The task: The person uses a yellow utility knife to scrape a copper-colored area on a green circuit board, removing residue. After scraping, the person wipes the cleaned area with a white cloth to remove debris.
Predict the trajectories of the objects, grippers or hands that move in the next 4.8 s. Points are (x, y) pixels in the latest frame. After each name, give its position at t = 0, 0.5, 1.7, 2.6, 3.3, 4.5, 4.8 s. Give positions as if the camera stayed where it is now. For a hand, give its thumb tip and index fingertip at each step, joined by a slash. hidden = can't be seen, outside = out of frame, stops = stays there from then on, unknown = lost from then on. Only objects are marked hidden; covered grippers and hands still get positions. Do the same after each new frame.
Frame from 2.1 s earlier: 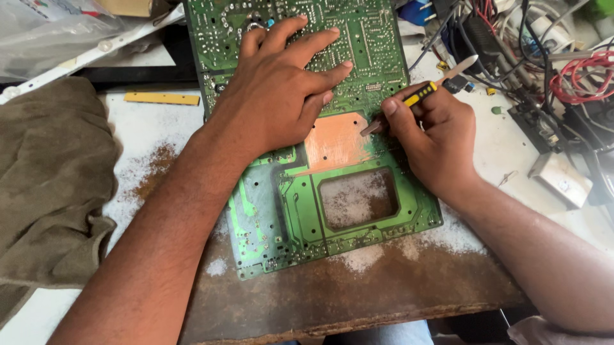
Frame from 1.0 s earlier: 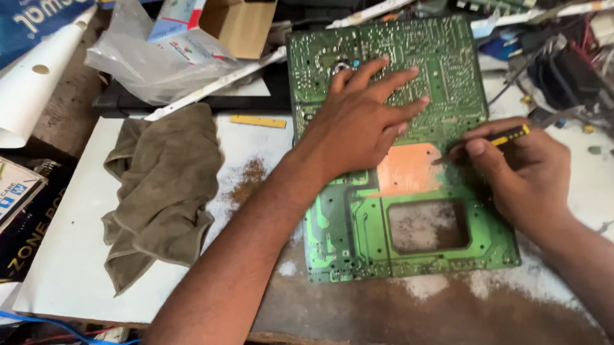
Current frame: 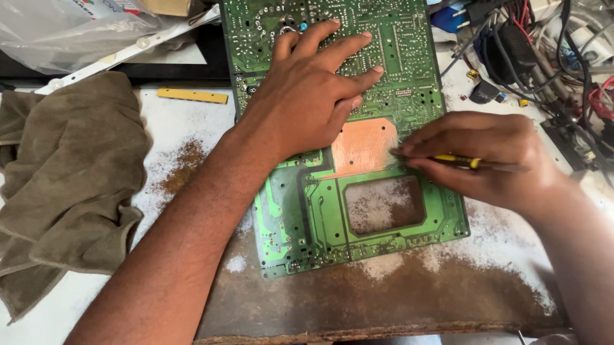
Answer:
yellow and black scraper knife: (457, 160) (450, 160) (449, 159) (446, 162) (445, 162) (437, 159) (438, 156)
right hand: (416, 167)/(414, 157) (418, 168)/(417, 157) (412, 168)/(415, 157) (410, 171)/(410, 160) (413, 172)/(410, 161) (400, 167)/(400, 155) (397, 165)/(396, 153)

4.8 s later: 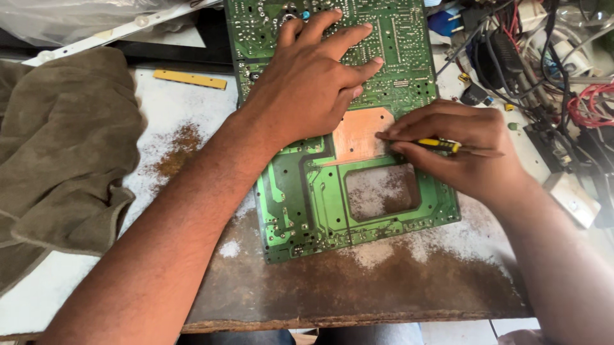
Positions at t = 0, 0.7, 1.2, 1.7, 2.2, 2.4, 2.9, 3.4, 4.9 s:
yellow and black scraper knife: (437, 144) (439, 138) (482, 107) (479, 100) (457, 102) (458, 103) (454, 108) stops
right hand: (397, 152)/(397, 140) (400, 148)/(399, 136) (448, 102)/(453, 88) (445, 110)/(469, 90) (426, 119)/(442, 98) (426, 122)/(445, 105) (421, 127)/(435, 111) (418, 128)/(435, 107) (414, 125)/(433, 113)

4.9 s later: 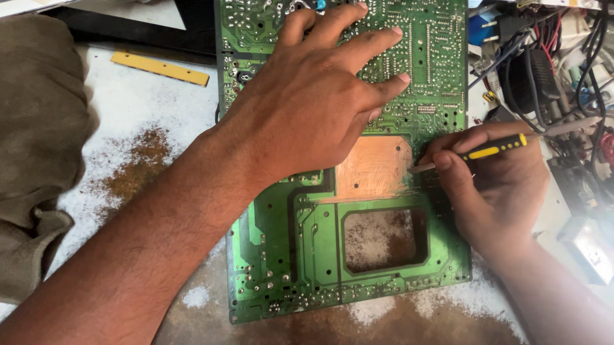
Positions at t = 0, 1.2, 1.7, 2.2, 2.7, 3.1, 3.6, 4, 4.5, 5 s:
yellow and black scraper knife: (495, 148) (482, 170) (484, 174) (483, 179) (487, 171) (477, 182) (479, 180) (562, 143) (530, 152) (496, 156)
right hand: (442, 156)/(470, 147) (427, 173)/(456, 158) (429, 175)/(455, 167) (417, 177)/(438, 169) (416, 176)/(437, 169) (414, 182)/(433, 175) (412, 179)/(434, 172) (481, 140)/(497, 136) (457, 156)/(465, 144) (450, 160)/(442, 159)

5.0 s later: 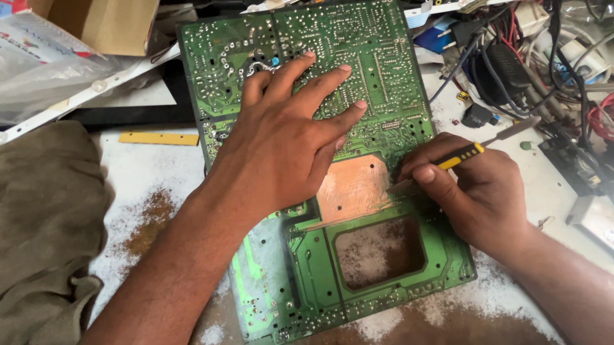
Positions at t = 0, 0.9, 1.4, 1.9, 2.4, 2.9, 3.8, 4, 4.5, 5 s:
yellow and black scraper knife: (458, 157) (313, 227) (262, 261) (229, 303) (227, 303) (240, 289) (239, 292) (277, 276) hidden hidden
left hand: (340, 141)/(357, 116) (332, 141)/(350, 120) (328, 139)/(348, 118) (330, 143)/(347, 120) (328, 143)/(346, 121) (325, 141)/(347, 120) (325, 143)/(348, 122) (327, 143)/(347, 121) (331, 141)/(354, 115) (332, 139)/(353, 113)
right hand: (418, 169)/(412, 169) (405, 169)/(400, 174) (398, 179)/(397, 182) (387, 198)/(387, 194) (390, 191)/(390, 191) (394, 185)/(391, 186) (391, 181)/(387, 178) (395, 181)/(393, 182) (527, 120)/(482, 123) (495, 126)/(462, 130)

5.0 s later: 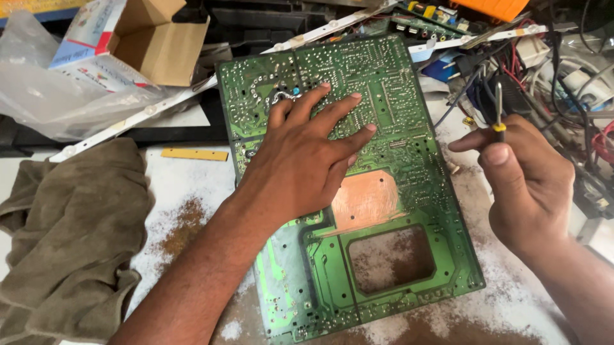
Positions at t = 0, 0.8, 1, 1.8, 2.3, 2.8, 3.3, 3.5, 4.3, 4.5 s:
yellow and black scraper knife: (499, 132) (522, 162) (515, 165) (524, 216) stops
small metal blade: hidden (499, 185) (499, 185) (444, 201) (392, 217) (415, 201) (409, 192) (418, 181) (386, 198) (390, 198)
right hand: (495, 148)/(468, 152) (515, 169)/(523, 156) (521, 172)/(521, 150) (486, 174)/(487, 161) (410, 215)/(399, 210) (436, 193)/(430, 191) (428, 184)/(421, 182) (431, 180)/(431, 173) (407, 194)/(401, 188) (410, 194)/(404, 189)

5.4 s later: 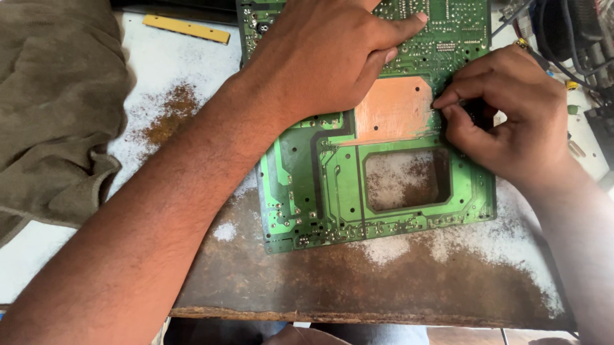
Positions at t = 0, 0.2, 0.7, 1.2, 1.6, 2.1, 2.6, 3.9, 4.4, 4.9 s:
small metal blade: (436, 108) (434, 100) (435, 101) (434, 106) (432, 114) (424, 115) hidden (459, 99) (454, 98) (461, 103)
left hand: (388, 42)/(418, 17) (389, 45)/(415, 20) (391, 37)/(423, 15) (383, 41)/(412, 18) (390, 41)/(417, 18) (385, 47)/(409, 23) (383, 50)/(406, 27) (459, 95)/(444, 91) (456, 90)/(443, 86) (468, 112)/(461, 100)
right hand: (451, 105)/(446, 98) (453, 101)/(447, 95) (450, 99)/(446, 91) (448, 100)/(443, 95) (445, 107)/(441, 101) (436, 121)/(433, 111) (448, 102)/(455, 99) (474, 98)/(511, 78) (469, 99)/(501, 78) (471, 105)/(500, 80)

